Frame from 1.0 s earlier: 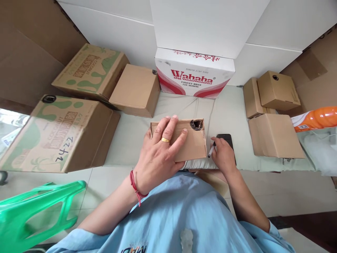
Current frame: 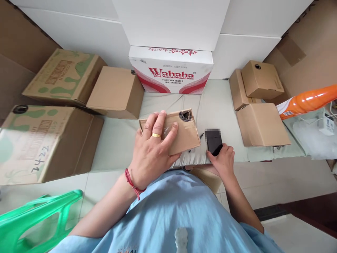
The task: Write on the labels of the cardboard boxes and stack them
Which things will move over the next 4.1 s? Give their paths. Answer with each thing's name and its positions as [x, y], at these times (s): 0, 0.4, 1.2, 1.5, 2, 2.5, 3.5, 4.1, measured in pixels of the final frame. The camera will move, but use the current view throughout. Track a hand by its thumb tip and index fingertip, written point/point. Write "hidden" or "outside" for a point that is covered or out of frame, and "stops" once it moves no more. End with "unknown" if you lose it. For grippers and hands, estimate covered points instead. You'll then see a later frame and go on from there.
plain cardboard box with black corner label: [173, 134] [172, 129] [166, 133] [166, 133] [136, 134] [106, 135] stops
black smartphone: [214, 142] [215, 141] hidden hidden [234, 149] [229, 146] [218, 138] [218, 138]
right hand: [209, 151]/[222, 144] [210, 148]/[221, 141] [179, 149]/[205, 129] [187, 150]/[214, 131] [224, 152]/[237, 147] [219, 151]/[235, 146] unknown

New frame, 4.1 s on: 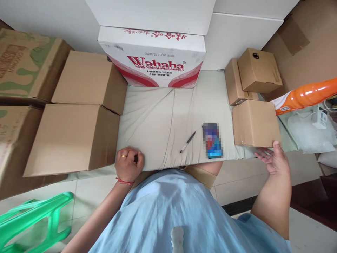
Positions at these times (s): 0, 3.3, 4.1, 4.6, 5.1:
taped cardboard box with black corner label: [256, 124] [181, 151] [151, 154] [141, 167] [170, 149]
left hand: [139, 153]/[138, 156] [148, 177]/[133, 155] [127, 146]/[140, 144] unknown
right hand: [273, 139]/[270, 143] [215, 140]/[202, 139] [192, 172]/[191, 158] [179, 188]/[180, 167] [198, 163]/[196, 143]

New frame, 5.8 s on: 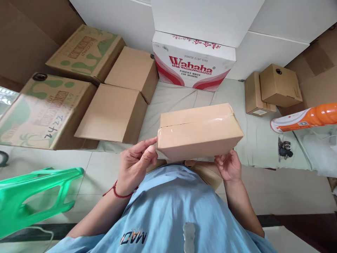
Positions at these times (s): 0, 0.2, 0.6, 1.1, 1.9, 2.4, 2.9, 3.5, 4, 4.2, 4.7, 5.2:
taped cardboard box with black corner label: [199, 132] [193, 141] [180, 139] [165, 144] [188, 124] [186, 121] [184, 120] [184, 119] [183, 119] [183, 119] [176, 120] [176, 122]
pen with clear barrel and black grip: [207, 136] [207, 136] [207, 136] [207, 136] [233, 145] [253, 152] [239, 140] [221, 125] [229, 120] [242, 126] [207, 141] [206, 142]
left hand: [154, 146]/[159, 138] [151, 146]/[157, 135] [139, 143]/[144, 133] [136, 135]/[139, 127] [176, 163]/[172, 124] [172, 138]/[173, 130] [179, 138]/[181, 134] [177, 138]/[185, 131] [178, 137]/[185, 132] [178, 137]/[185, 131] [182, 139]/[185, 132] [171, 152]/[167, 121]
right hand: [229, 148]/[224, 145] [227, 146]/[217, 148] [215, 150]/[206, 149] [194, 147]/[188, 153] [207, 142]/[205, 140] [233, 152]/[241, 155] [222, 136]/[220, 131] [200, 130]/[199, 134] [207, 125]/[207, 130] [221, 127]/[218, 131] [208, 146]/[213, 152] [217, 152]/[232, 145]

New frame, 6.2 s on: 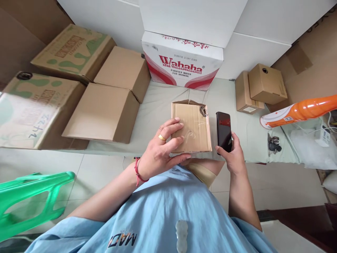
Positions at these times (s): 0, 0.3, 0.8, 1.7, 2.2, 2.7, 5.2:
taped cardboard box with black corner label: [191, 127] [188, 128] [182, 123] [181, 126] [171, 125] hidden [98, 50]
black smartphone: [224, 131] [234, 149] [220, 201] [211, 184] [227, 149] [225, 141] [222, 141]
left hand: [189, 154]/[184, 144] [186, 155]/[182, 144] [186, 160]/[181, 149] [184, 165]/[180, 154] [160, 151]/[153, 141] unknown
right hand: [216, 145]/[231, 130] [210, 160]/[235, 133] [192, 170]/[230, 146] [189, 170]/[228, 146] [216, 156]/[231, 148] [216, 151]/[233, 142] unknown

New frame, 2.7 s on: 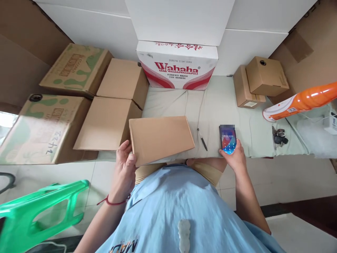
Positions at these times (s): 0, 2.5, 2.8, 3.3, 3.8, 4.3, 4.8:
small flat cardboard box with round black label: [266, 77] hidden [250, 99] [172, 137] [177, 138] [173, 137] [168, 140]

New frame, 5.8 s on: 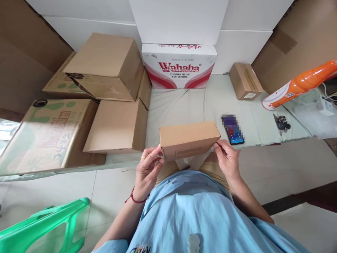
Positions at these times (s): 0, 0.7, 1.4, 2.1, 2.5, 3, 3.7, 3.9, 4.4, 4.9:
small flat cardboard box with round black label: [190, 140] [181, 129] [181, 126] [184, 127] [184, 144] [187, 143] [190, 132] stops
pen with clear barrel and black grip: [209, 129] [209, 129] [209, 129] [209, 129] [210, 131] [211, 133] [204, 130] [194, 133] stops
left hand: [162, 161]/[159, 148] [161, 147]/[156, 138] [165, 156]/[159, 143] [153, 157]/[151, 150] [143, 156]/[144, 144] [177, 171]/[164, 146] [182, 153]/[174, 131] stops
right hand: [214, 144]/[212, 143] [205, 136]/[203, 132] [206, 138]/[205, 130] [206, 150]/[203, 134] [209, 136]/[210, 128] [211, 136]/[211, 133] [194, 130]/[195, 130] [185, 133]/[184, 135] [185, 133]/[186, 136] [185, 136]/[185, 139]

